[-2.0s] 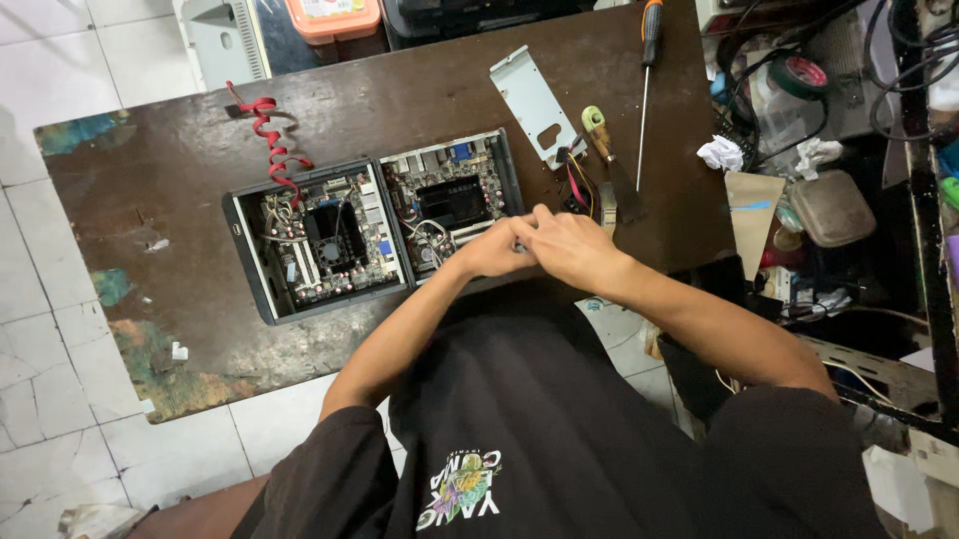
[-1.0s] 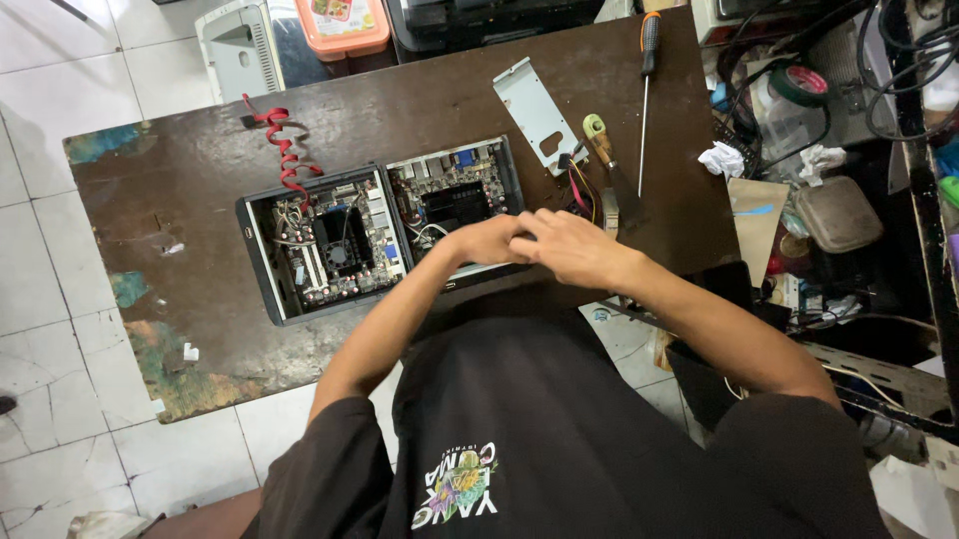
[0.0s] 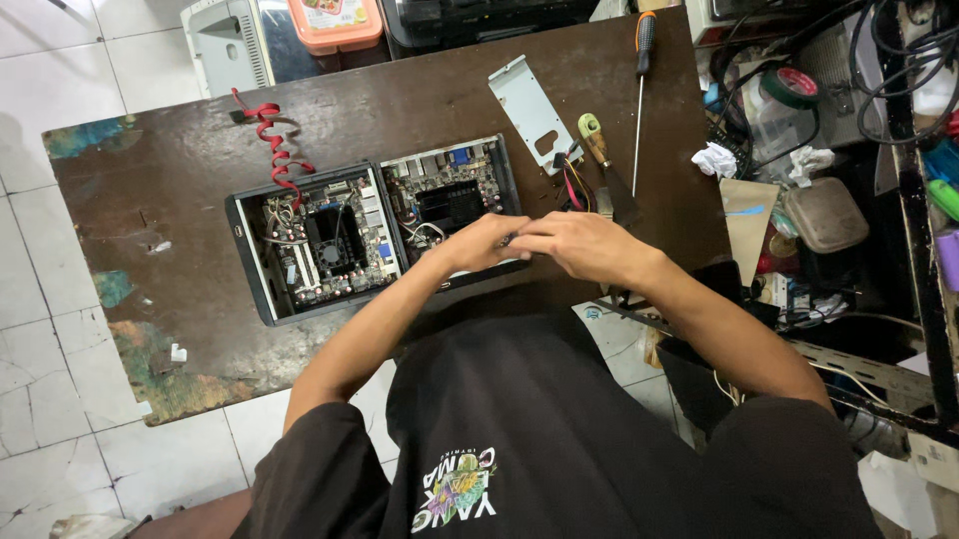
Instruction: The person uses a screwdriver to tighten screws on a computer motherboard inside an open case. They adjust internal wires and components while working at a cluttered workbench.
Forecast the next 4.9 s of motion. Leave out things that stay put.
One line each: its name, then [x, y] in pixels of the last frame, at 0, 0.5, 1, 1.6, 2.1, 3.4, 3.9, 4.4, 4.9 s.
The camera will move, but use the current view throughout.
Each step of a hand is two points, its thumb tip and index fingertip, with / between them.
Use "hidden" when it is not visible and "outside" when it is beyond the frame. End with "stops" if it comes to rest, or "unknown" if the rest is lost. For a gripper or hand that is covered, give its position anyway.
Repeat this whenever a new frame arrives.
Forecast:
yellow and black screwdriver: [506, 240] [506, 235] [522, 237] [526, 245] [525, 237] [536, 237] [537, 238] [519, 234] hidden
left hand: [528, 256]/[524, 244] [529, 260]/[540, 233] [533, 259]/[536, 237] [535, 261]/[534, 241] [532, 255]/[551, 233] [545, 259]/[547, 231] [542, 260]/[540, 238] [529, 250]/[533, 246] [541, 248]/[540, 233]
right hand: [545, 251]/[526, 249] [535, 260]/[530, 246] [526, 255]/[529, 227] [546, 263]/[530, 243] [551, 248]/[542, 249] [545, 244]/[552, 226] [541, 257]/[531, 238] [550, 241]/[539, 249] [517, 236]/[531, 222]

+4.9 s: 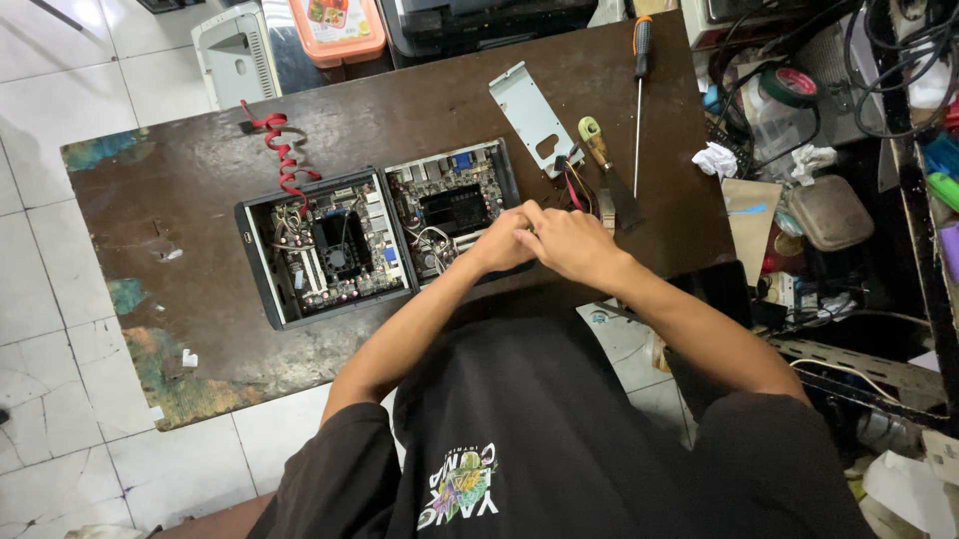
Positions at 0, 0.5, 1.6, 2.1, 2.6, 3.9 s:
yellow and black screwdriver: hidden hidden [539, 242] [533, 231] [534, 229] [590, 174]
left hand: [544, 249]/[543, 234] [546, 254]/[551, 251] [547, 251]/[550, 237] [507, 253]/[520, 233] [509, 251]/[509, 243] [508, 195]/[510, 192]
right hand: [520, 236]/[534, 222] [552, 258]/[538, 257] [527, 254]/[534, 231] [520, 247]/[520, 225] [520, 242]/[521, 221] [575, 173]/[603, 141]

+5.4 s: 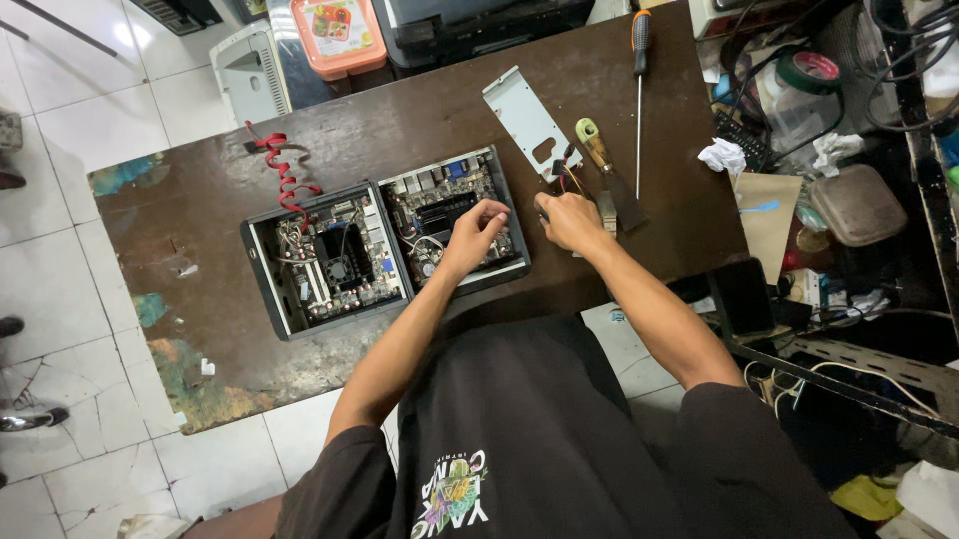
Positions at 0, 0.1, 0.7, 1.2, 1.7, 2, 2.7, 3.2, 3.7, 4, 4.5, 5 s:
yellow and black screwdriver: [542, 216] [543, 210] [421, 228] [379, 192] [354, 166] [356, 172] [352, 183] [363, 181] [374, 180] [367, 181] [373, 173] hidden
left hand: [504, 217]/[508, 212] [499, 212]/[505, 205] [409, 247]/[411, 238] [369, 218]/[365, 205] [359, 195]/[354, 177] [363, 196]/[360, 181] [373, 195]/[372, 178] [384, 194]/[374, 178] [387, 188]/[380, 177] [391, 187]/[367, 171] [362, 186]/[373, 159] [370, 186]/[370, 170]
right hand: [541, 222]/[544, 210] [539, 215]/[541, 200] [413, 237]/[400, 217] [375, 191]/[375, 182] [350, 171]/[354, 164] [352, 178]/[353, 171] [348, 187]/[346, 181] [351, 196]/[349, 190] [365, 190]/[375, 173] [370, 187]/[366, 171] [385, 185]/[374, 183] [358, 179]/[353, 169]

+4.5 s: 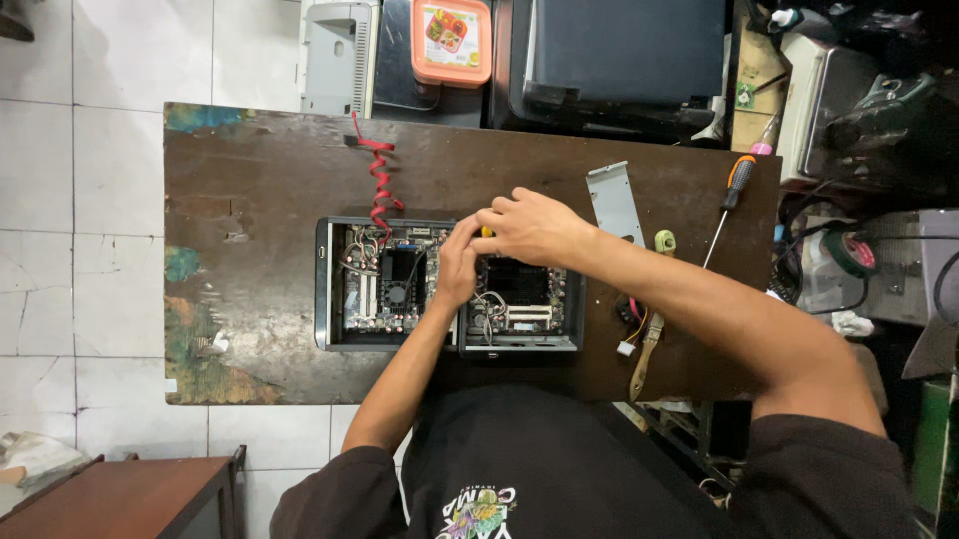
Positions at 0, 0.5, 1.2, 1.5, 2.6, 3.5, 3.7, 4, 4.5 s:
yellow and black screwdriver: [485, 231] hidden hidden hidden [468, 230] [465, 240] [464, 242] [467, 234] hidden
left hand: [470, 238]/[489, 216] [473, 238]/[478, 222] [471, 233]/[487, 211] [477, 244]/[472, 235] [493, 241]/[471, 228] [495, 234]/[490, 210] [488, 246]/[489, 209] [485, 242]/[472, 226] [478, 249]/[481, 223]
right hand: [493, 246]/[485, 241] [474, 234]/[472, 223] [475, 242]/[471, 237] [476, 245]/[473, 232] [473, 242]/[478, 227] [473, 236]/[479, 220] [479, 250]/[473, 226] [474, 260]/[474, 216] [490, 258]/[483, 251]

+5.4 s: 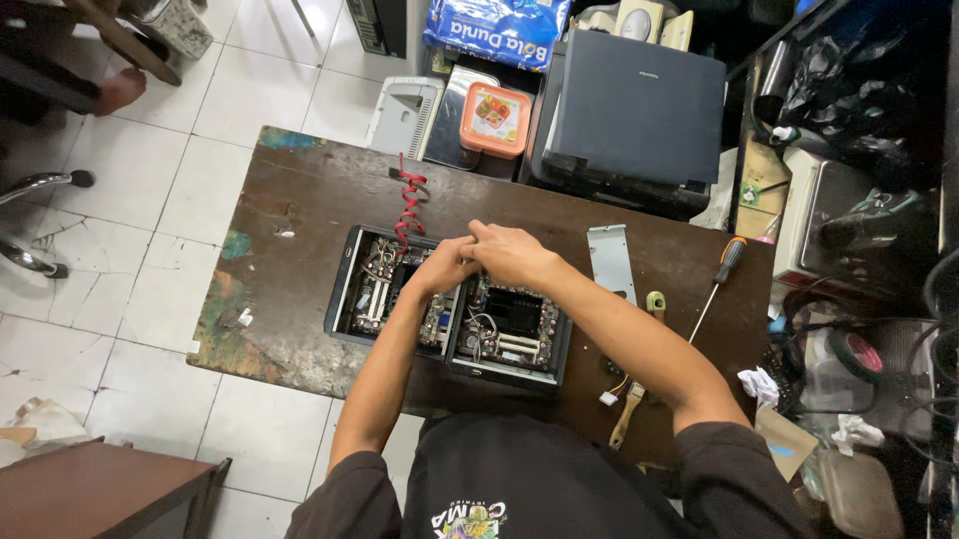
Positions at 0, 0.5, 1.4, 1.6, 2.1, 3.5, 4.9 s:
yellow and black screwdriver: hidden [476, 247] [499, 260] [502, 260] [552, 246] [594, 261] [601, 249]
open computer case with black heatsink: [511, 319] [511, 319] [511, 318] [509, 319] [531, 300] [538, 320] [538, 320]
left hand: [485, 266]/[486, 257] [496, 258]/[494, 241] [475, 365]/[480, 399] [481, 351]/[480, 373] [506, 330]/[473, 342] [587, 284]/[600, 251] [598, 263]/[599, 247]
right hand: [493, 270]/[479, 258] [477, 264]/[477, 241] [473, 268]/[477, 265] [477, 270]/[475, 266] [525, 244]/[525, 244] [574, 272]/[572, 255] [596, 257]/[597, 247]

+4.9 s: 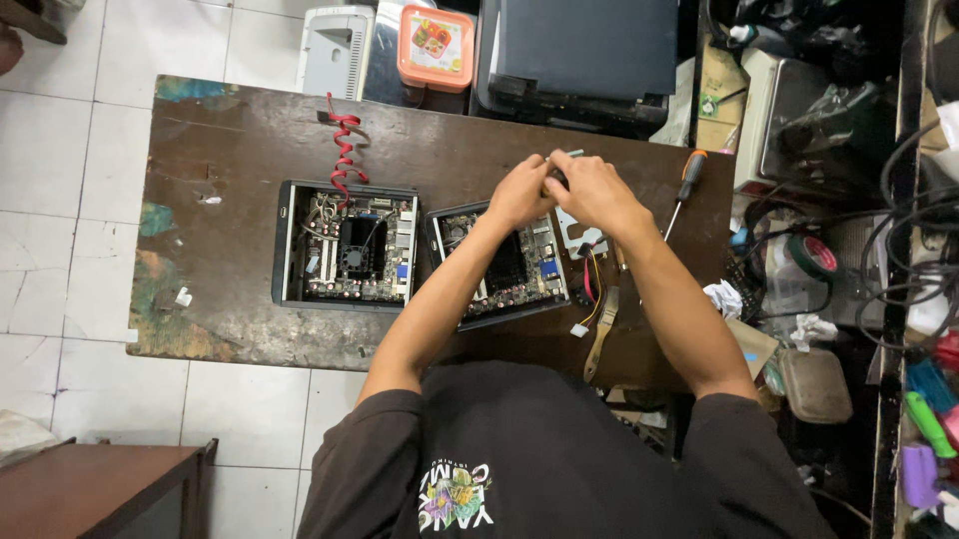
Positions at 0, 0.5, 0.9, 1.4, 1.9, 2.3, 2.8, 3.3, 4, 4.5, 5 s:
left hand: [555, 192]/[555, 175] [542, 202]/[541, 190] [542, 198]/[547, 183] [539, 202]/[546, 187] [540, 201]/[543, 189] [540, 199]/[540, 190] [546, 199]/[546, 188] stops

